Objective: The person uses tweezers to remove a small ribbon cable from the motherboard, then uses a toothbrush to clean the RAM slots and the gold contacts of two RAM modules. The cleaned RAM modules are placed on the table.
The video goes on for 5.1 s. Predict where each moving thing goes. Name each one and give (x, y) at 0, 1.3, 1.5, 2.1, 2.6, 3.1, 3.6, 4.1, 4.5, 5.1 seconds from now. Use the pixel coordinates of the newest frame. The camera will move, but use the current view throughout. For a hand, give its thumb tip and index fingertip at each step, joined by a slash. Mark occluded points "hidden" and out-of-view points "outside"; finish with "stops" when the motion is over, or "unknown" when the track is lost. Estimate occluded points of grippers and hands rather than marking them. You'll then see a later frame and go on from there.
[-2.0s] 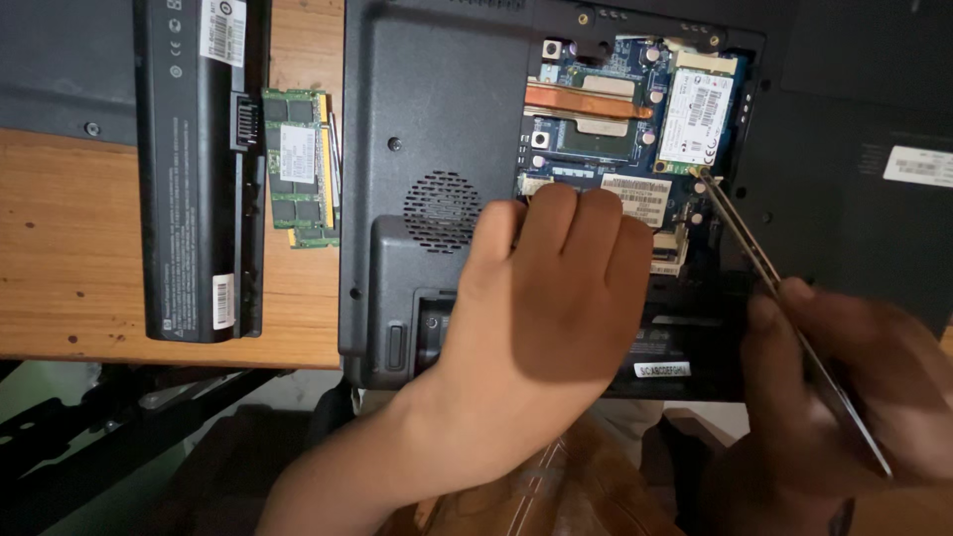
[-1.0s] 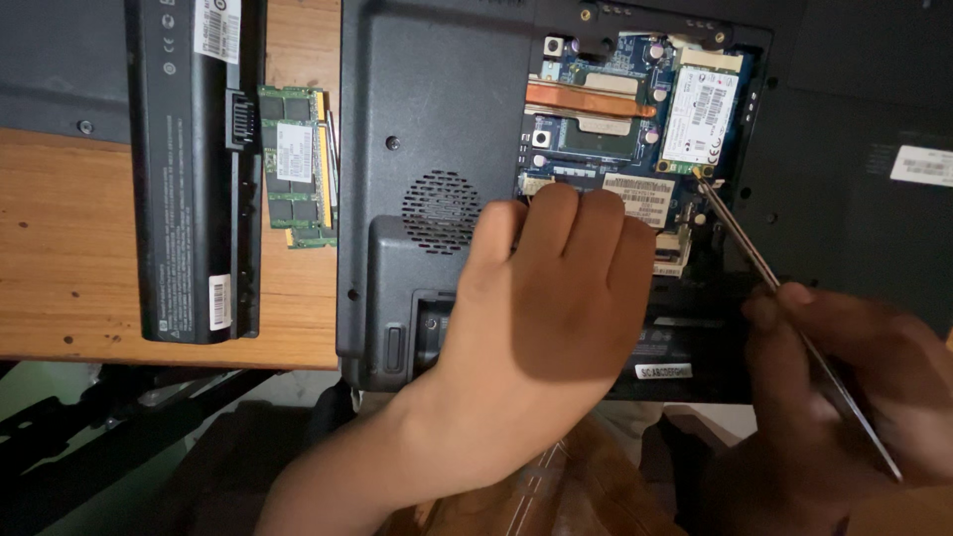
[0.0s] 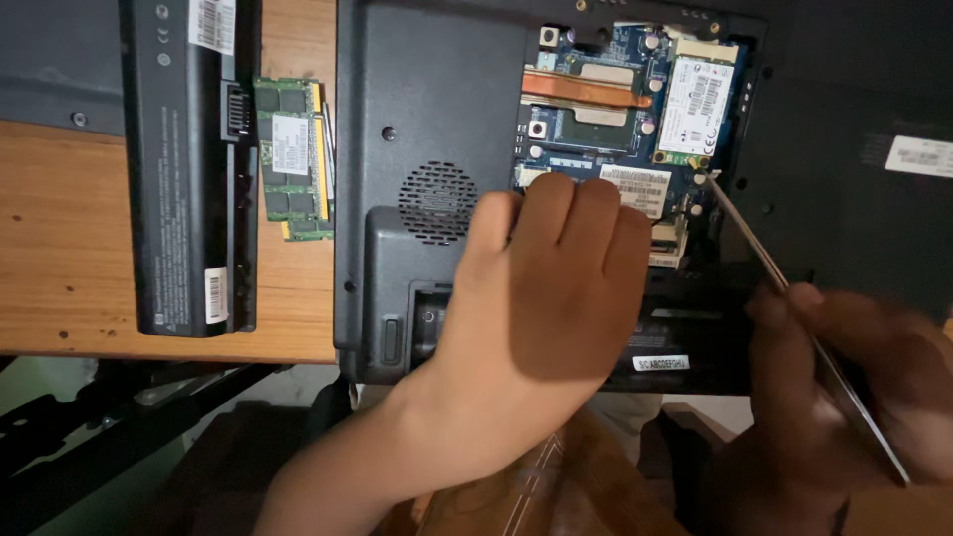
metal tweezers: (806, 322) (793, 316) (790, 313) (731, 304) (707, 292) (704, 294) (706, 295) (711, 296) (716, 292) (729, 302)
left hand: (590, 292)/(596, 258) (601, 287)/(597, 254) (607, 283)/(605, 254) (599, 289)/(602, 252) (600, 291)/(597, 263) (601, 290)/(599, 258) stops
right hand: (781, 296)/(811, 311) (768, 299)/(794, 305) (766, 296)/(790, 299) (726, 309)/(725, 313) (691, 320)/(699, 298) (702, 333)/(695, 297) (690, 351)/(689, 307) (694, 334)/(698, 292) (689, 340)/(697, 307) (702, 385)/(698, 349)

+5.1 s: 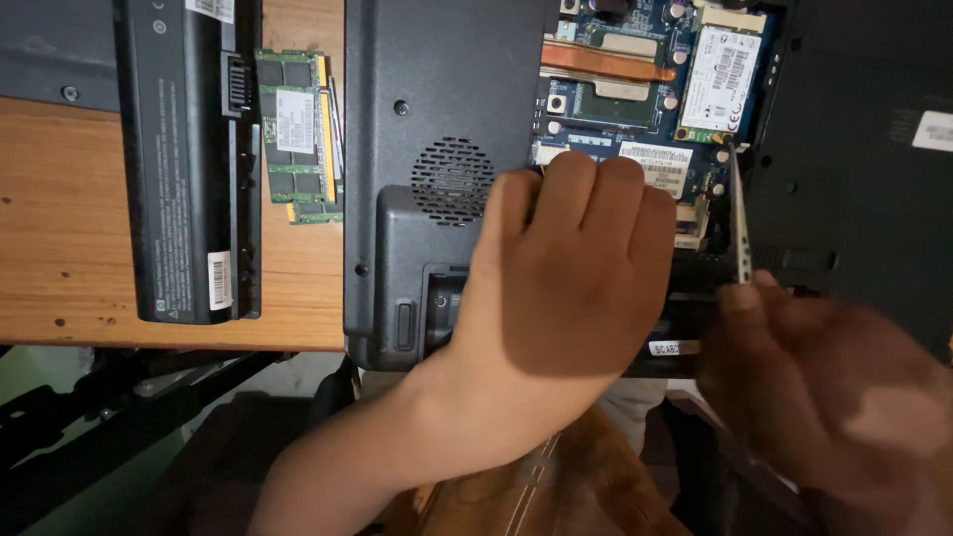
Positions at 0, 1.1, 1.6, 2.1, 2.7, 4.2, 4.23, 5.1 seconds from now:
metal tweezers: (744, 283) (891, 161) stops
thin black cable: hidden (727, 179) hidden hidden hidden (743, 194) (746, 194) (727, 219)
left hand: (618, 266)/(615, 236) (700, 286)/(644, 214) (675, 287)/(636, 206) (658, 270)/(627, 221) (636, 271)/(615, 232) (631, 257)/(652, 213) (630, 265)/(656, 223) (726, 250)/(708, 233)
right hand: (714, 369)/(710, 332) (760, 211)/(784, 176) (733, 170)/(748, 149) (747, 157)/(757, 132) (765, 146)/(756, 129) (763, 214)/(779, 186) (763, 216)/(780, 189) (727, 230)/(756, 226)

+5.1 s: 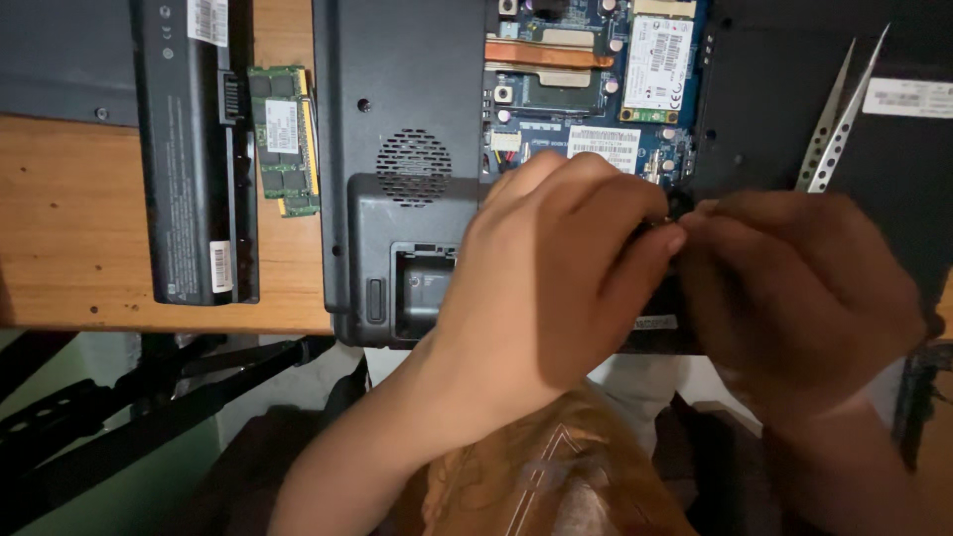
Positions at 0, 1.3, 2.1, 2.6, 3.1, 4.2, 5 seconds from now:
thin black cable: (673, 211) (670, 221) (658, 168) (659, 175) (645, 174) (656, 209) (657, 190)
left hand: (664, 237)/(650, 224) (646, 249)/(652, 234) (587, 257)/(618, 195) (598, 257)/(626, 211) (597, 255)/(625, 209) (649, 257)/(649, 239) (634, 243)/(642, 225)
right hand: (680, 224)/(700, 216) (664, 231)/(679, 235) (657, 237)/(686, 235) (669, 221)/(692, 246) (668, 213)/(686, 236) (677, 261)/(682, 219) (679, 226)/(702, 232)

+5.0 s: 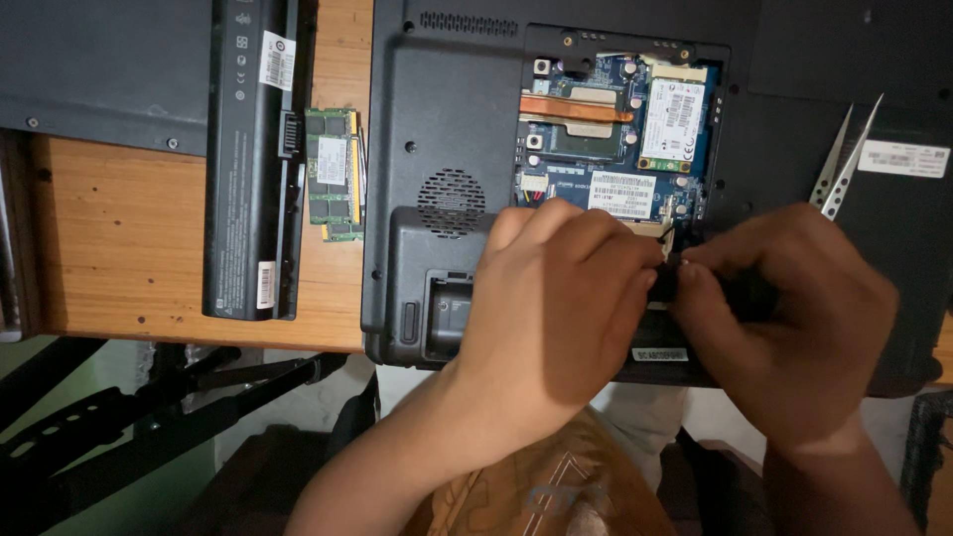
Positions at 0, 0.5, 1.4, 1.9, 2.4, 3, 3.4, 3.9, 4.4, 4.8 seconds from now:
metal tweezers: (834, 183) (834, 183) (834, 183) (834, 183) (834, 183) (834, 183) (834, 183) (834, 183) (828, 206) (946, 187)
thin black cable: (670, 232) (668, 227) (671, 222) (693, 211) (678, 214) (700, 204) (696, 190) (689, 178) stops
left hand: (645, 277)/(653, 262) (652, 276)/(651, 256) (635, 269)/(650, 244) (638, 270)/(647, 220) (649, 280)/(658, 220) (638, 266)/(646, 225) (641, 262)/(639, 249) (558, 249)/(551, 229) (376, 346)/(377, 318) (414, 326)/(414, 306)
right hand: (684, 264)/(705, 270) (698, 240)/(709, 248) (725, 224)/(719, 234) (730, 219)/(746, 177) (687, 223)/(699, 210) (721, 201)/(735, 223) (720, 190)/(739, 195) (874, 202)/(913, 172) (817, 222)/(861, 184) outside/(911, 237)

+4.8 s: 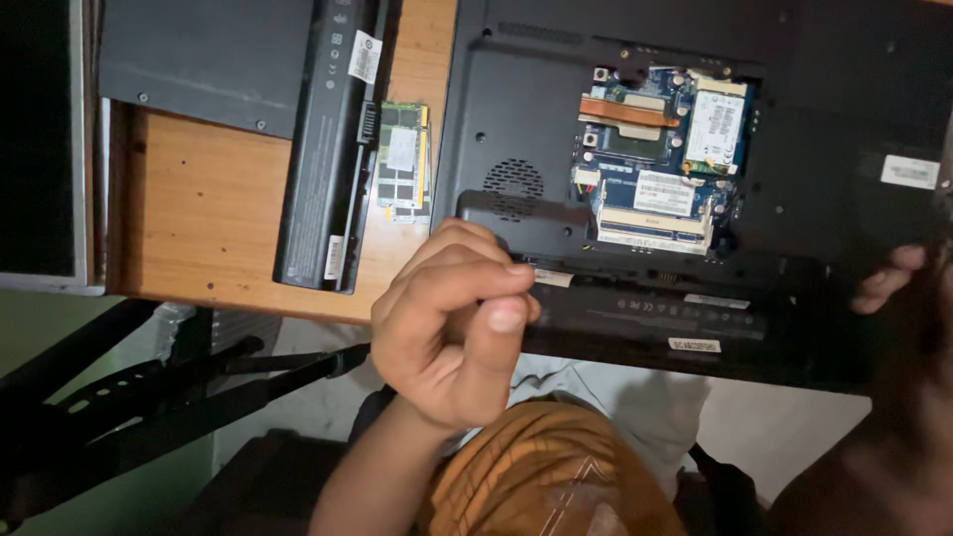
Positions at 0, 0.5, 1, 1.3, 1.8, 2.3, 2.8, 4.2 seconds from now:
metal tweezers: (944, 208) (890, 195) (942, 184) outside (898, 211) (732, 352) (752, 284) (656, 231)
left hand: (514, 289)/(516, 271) (522, 282)/(523, 264) (534, 287)/(531, 268) (532, 289)/(533, 270) (559, 279)/(563, 236) (635, 318)/(651, 288) (581, 298)/(552, 254) (558, 295)/(542, 273)
right hand: (952, 271)/(912, 262) (856, 252)/(904, 222) (915, 230)/(944, 223) outside (894, 246)/(927, 241) (732, 393)/(753, 340) (739, 261)/(774, 252) (692, 238)/(720, 247)

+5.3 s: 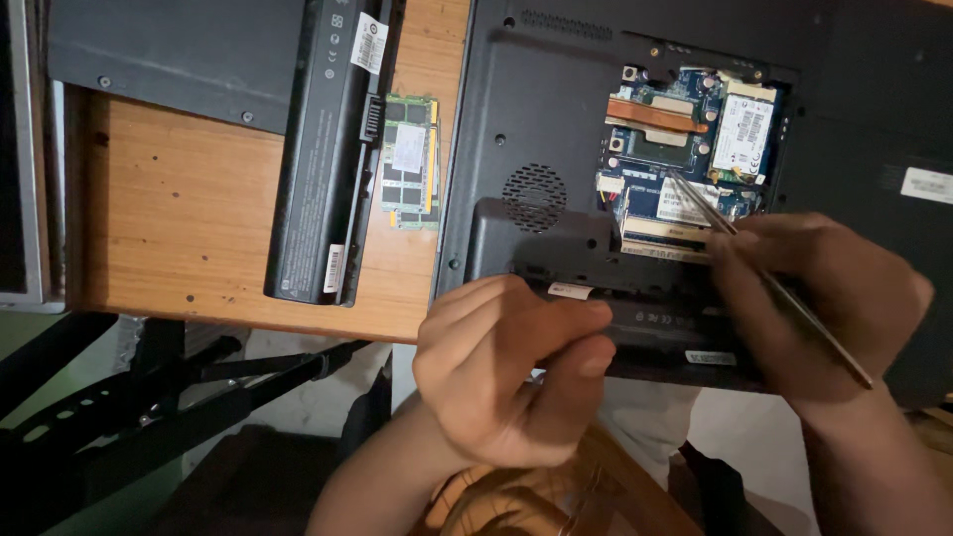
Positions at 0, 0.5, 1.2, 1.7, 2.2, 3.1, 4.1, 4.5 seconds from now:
metal tweezers: (773, 281) (880, 183) (912, 153) (883, 118) (839, 134) (841, 135) (846, 139) (850, 141)
left hand: (595, 331)/(584, 311) (681, 303)/(655, 202) (687, 292)/(652, 195) (695, 300)/(661, 202) (694, 295)/(657, 195) (692, 298)/(652, 201) stops
right hand: (721, 243)/(744, 256) (844, 194)/(863, 177) (826, 124)/(851, 132) (791, 78)/(813, 95) (753, 103)/(771, 123) (756, 106)/(771, 121) (761, 107)/(777, 129) (761, 105)/(778, 127)

